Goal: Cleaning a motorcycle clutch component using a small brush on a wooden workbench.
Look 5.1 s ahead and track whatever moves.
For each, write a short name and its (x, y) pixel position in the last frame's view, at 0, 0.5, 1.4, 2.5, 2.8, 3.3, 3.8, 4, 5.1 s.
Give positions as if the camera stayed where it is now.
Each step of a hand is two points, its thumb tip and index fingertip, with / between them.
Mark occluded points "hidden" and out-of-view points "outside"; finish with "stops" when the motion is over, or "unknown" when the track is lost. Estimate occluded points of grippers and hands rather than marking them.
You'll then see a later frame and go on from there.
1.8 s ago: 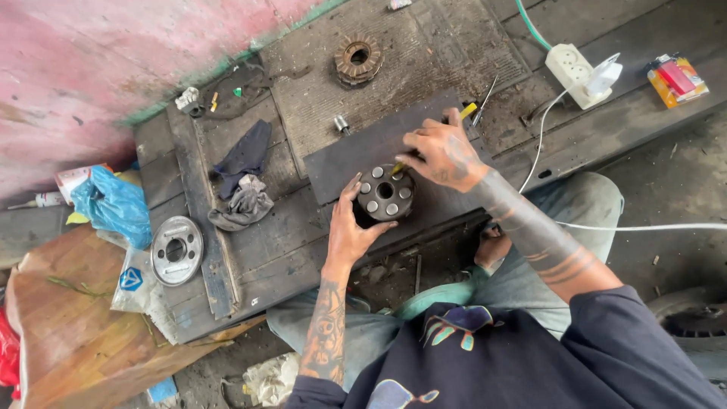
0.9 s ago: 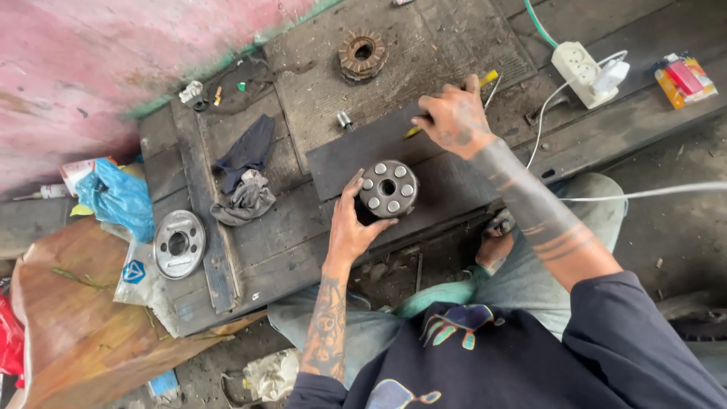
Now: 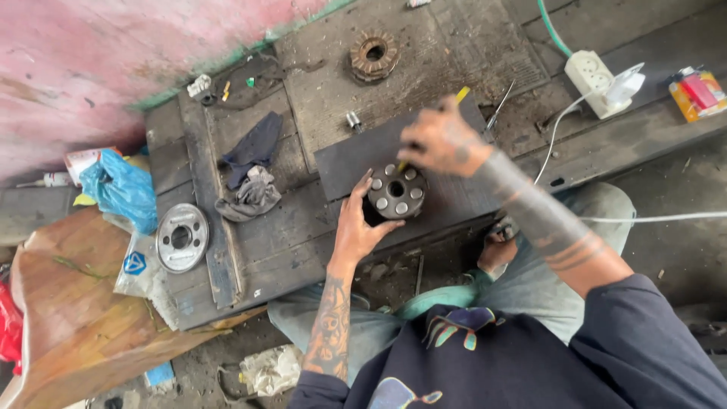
round metal clutch assembly with central gear: (395, 191) (397, 187) (406, 186) (353, 200) (349, 200) (351, 194) (354, 198) (357, 195) (361, 197)
small yellow-handled brush: (415, 150) (435, 148) (478, 156) (380, 206) (374, 189) (370, 176) (366, 178) (369, 173) (380, 155)
left hand: (404, 225)/(372, 176) (403, 223)/(371, 189) (428, 218)/(404, 155) (352, 212)/(343, 176) (332, 203)/(330, 172) (328, 190)/(335, 172) (322, 190)/(338, 170) (325, 188)/(341, 170) (322, 189)/(346, 172)
right hand: (402, 157)/(409, 143) (427, 150)/(440, 146) (477, 148)/(465, 141) (390, 225)/(378, 194) (391, 214)/(379, 190) (384, 184)/(369, 174) (372, 177)/(369, 176) (375, 171)/(372, 169) (386, 154)/(387, 150)

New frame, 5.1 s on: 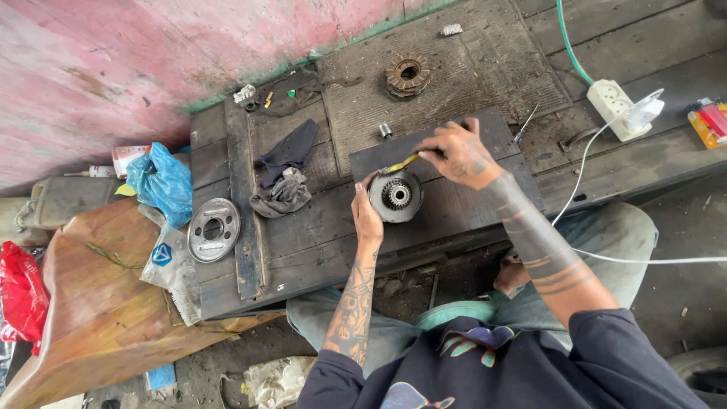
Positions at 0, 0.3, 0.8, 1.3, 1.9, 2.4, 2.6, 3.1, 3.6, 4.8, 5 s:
small yellow-handled brush: (416, 157) (413, 157) (403, 173) (404, 180) (437, 197) (413, 225) (455, 184) (443, 178) (432, 189) (415, 181) (409, 179)
right hand: (422, 156)/(422, 153) (417, 158)/(420, 157) (417, 183)/(411, 177) (413, 183)/(411, 180) (448, 210)/(441, 203) (420, 230)/(416, 226) (461, 191)/(463, 186) (449, 176)/(454, 175) (439, 186)/(443, 185) (420, 178)/(423, 174) (412, 182)/(418, 179)

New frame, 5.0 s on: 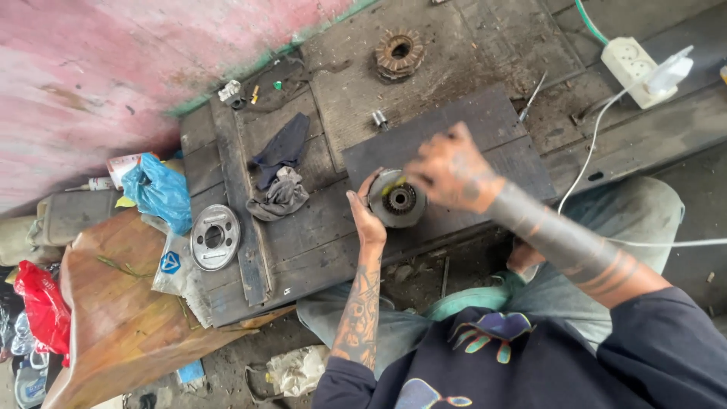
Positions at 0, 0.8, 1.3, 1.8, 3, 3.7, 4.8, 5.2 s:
round metal clutch assembly with central gear: (398, 199) (398, 200) (400, 203) (400, 202) (407, 202) (422, 210) stops
small yellow-handled brush: (404, 177) (408, 168) (408, 169) (452, 156) (451, 223) (451, 214) (436, 181) (459, 172)
left hand: (348, 191)/(384, 167) (350, 193)/(386, 169) (355, 191)/(389, 173) (370, 186)/(389, 173) (388, 207)/(384, 180) (414, 223)/(396, 200) (440, 242)/(405, 186) (443, 236)/(399, 182)
right hand: (408, 181)/(415, 176) (417, 169)/(421, 167) (409, 169)/(414, 164) (457, 160)/(459, 153) (457, 235)/(445, 209) (466, 235)/(453, 208) (458, 222)/(445, 178) (479, 190)/(456, 164)

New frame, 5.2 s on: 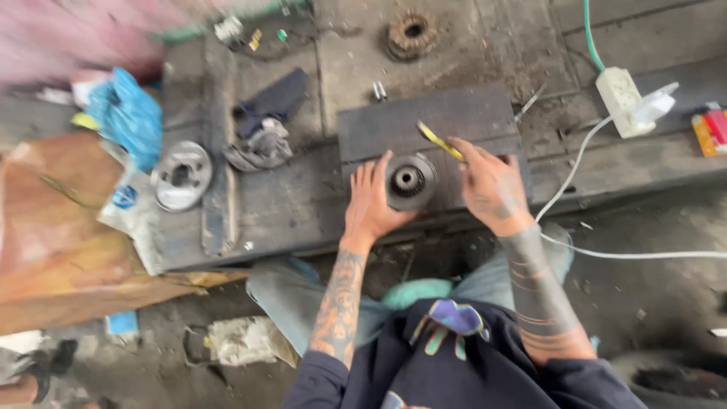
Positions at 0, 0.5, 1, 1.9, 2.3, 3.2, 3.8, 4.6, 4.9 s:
small yellow-handled brush: (451, 150) (464, 135) (458, 137) (422, 147) (408, 144) (412, 140) (429, 146) (447, 184) (456, 165)
left hand: (420, 213)/(389, 152) (425, 217)/(387, 151) (423, 219)/(384, 152) (423, 210)/(371, 147) (423, 210)/(373, 147) (426, 213)/(376, 143) (430, 216)/(381, 141) (427, 218)/(400, 154) (423, 218)/(397, 154)
right hand: (466, 171)/(449, 141) (469, 139)/(472, 132) (459, 141)/(465, 135) (428, 148)/(431, 146) (414, 145)/(413, 139) (418, 143)/(417, 129) (435, 147)/(433, 143) (460, 184)/(460, 181) (465, 169)/(468, 160)

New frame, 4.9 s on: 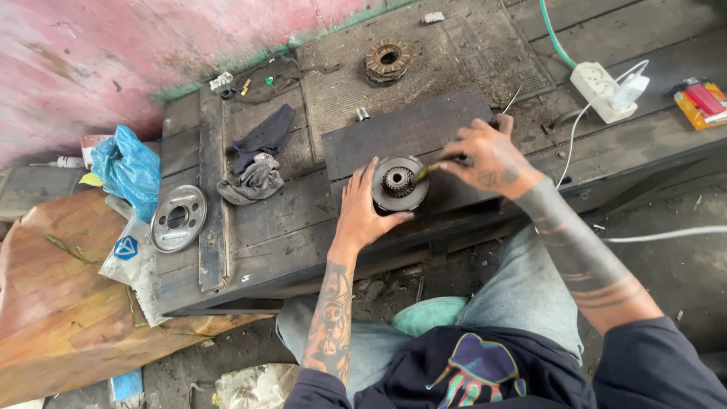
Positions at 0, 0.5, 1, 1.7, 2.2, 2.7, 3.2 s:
small yellow-handled brush: (438, 166) (436, 169) (432, 169) (430, 177) (415, 184) (433, 169) (424, 181)
right hand: (447, 168)/(449, 159) (439, 174)/(441, 166) (437, 171)/(440, 164) (432, 178)/(434, 174) (421, 185)/(420, 181) (435, 167)/(437, 165) (427, 183)/(428, 178)

